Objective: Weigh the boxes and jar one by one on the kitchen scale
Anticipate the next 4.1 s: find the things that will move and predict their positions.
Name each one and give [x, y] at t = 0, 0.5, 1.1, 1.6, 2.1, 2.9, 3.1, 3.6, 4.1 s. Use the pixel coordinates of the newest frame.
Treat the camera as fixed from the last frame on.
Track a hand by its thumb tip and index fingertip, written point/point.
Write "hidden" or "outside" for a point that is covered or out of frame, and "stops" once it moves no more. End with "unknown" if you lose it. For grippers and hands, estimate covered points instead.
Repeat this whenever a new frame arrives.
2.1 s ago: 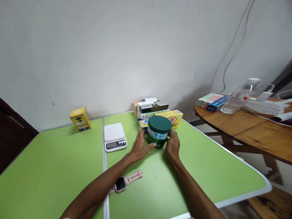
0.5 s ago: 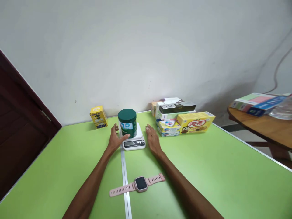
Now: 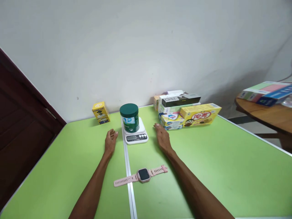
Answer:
green jar: [130, 117] [130, 116] [93, 125] [89, 118] stops
small white and yellow soap box: [172, 122] [172, 122] [172, 122] [172, 122] [172, 122] [175, 120] [174, 120] [174, 122] [135, 120]
left hand: [117, 132]/[114, 130] [137, 126]/[125, 116] [102, 127]/[92, 126] [95, 122]/[86, 120] [95, 123]/[87, 122] [173, 119]/[166, 114] [174, 121]/[166, 114] [171, 129]/[164, 119] [135, 126]/[131, 118]
right hand: [158, 124]/[152, 127] [140, 119]/[136, 115] [100, 127]/[103, 122] [98, 136]/[101, 131] [96, 144]/[101, 137] [189, 121]/[183, 120] [186, 122]/[181, 121] [184, 123]/[181, 120] [143, 122]/[142, 117]

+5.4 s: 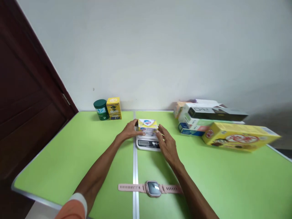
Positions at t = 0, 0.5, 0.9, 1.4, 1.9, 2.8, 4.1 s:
small white and yellow soap box: [148, 127] [116, 126] [99, 123] [97, 120] [95, 119] stops
yellow snack box with red lettering: [240, 137] [240, 137] [240, 137] [240, 137] [240, 137] [220, 136] [148, 125]
left hand: [145, 135]/[141, 123] [115, 132]/[114, 123] [99, 127]/[98, 120] [97, 124]/[95, 118] [100, 125]/[95, 120] [226, 148]/[206, 125] [131, 133]/[117, 122]
right hand: [156, 131]/[156, 125] [120, 130]/[120, 124] [103, 130]/[105, 122] [101, 130]/[103, 121] [227, 144]/[229, 140] [278, 151]/[243, 143] [182, 131]/[173, 128]

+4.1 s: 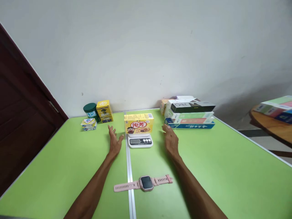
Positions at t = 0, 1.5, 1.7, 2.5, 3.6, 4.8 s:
yellow snack box with red lettering: [139, 123] [103, 121] stops
black and silver PRO box: [193, 106] [193, 106] [193, 106] [193, 106] [191, 105] [139, 130]
left hand: [124, 134]/[109, 125] [105, 129]/[94, 126] [105, 128]/[93, 125] [152, 134]/[144, 122] unknown

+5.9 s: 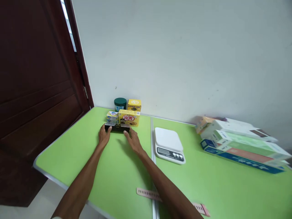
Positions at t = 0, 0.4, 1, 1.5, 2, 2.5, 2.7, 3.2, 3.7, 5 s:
light green toothpaste box: [249, 144] [249, 144] [249, 144] [253, 142] [193, 131] [171, 136] [171, 136] [172, 138] [130, 116] [120, 120]
right hand: [126, 131]/[128, 126] [123, 135]/[129, 127] outside outside [234, 144]/[223, 134] [205, 149]/[199, 144] [206, 152]/[200, 148] [194, 148]/[189, 141] [145, 120]/[146, 114] [130, 127]/[133, 119]

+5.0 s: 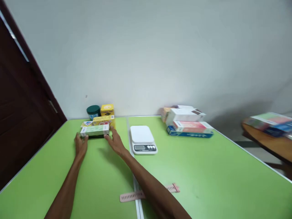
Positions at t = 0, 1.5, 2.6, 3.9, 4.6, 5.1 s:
pink toothpaste box: [193, 127] [194, 127] [143, 133] [95, 126] stops
left hand: [88, 134]/[79, 131] [184, 130]/[171, 122] [124, 135]/[116, 129] [87, 128]/[78, 127] [186, 155]/[168, 135] [191, 135]/[170, 127]
right hand: [104, 134]/[108, 125] [219, 134]/[210, 128] [172, 139]/[165, 136] [103, 131]/[106, 122] [229, 139]/[228, 140] [228, 136]/[216, 135]

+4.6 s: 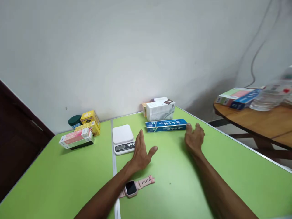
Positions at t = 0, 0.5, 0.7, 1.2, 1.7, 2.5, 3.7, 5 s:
long blue toothpaste box: [166, 125] [166, 125] [160, 123] [121, 133] [123, 134] [98, 133] [71, 133] [71, 133]
left hand: [154, 147]/[141, 131] [159, 127]/[145, 122] [154, 130]/[137, 122] [110, 138]/[103, 133] [100, 140]/[96, 137] [82, 141]/[77, 136] [131, 149]/[123, 134] [162, 132]/[143, 117]
right hand: [190, 123]/[195, 123] [189, 121]/[184, 121] [185, 122]/[178, 119] [136, 132]/[137, 126] [147, 132]/[149, 131] [111, 136]/[115, 128] [158, 128]/[161, 126] [171, 124]/[165, 123]

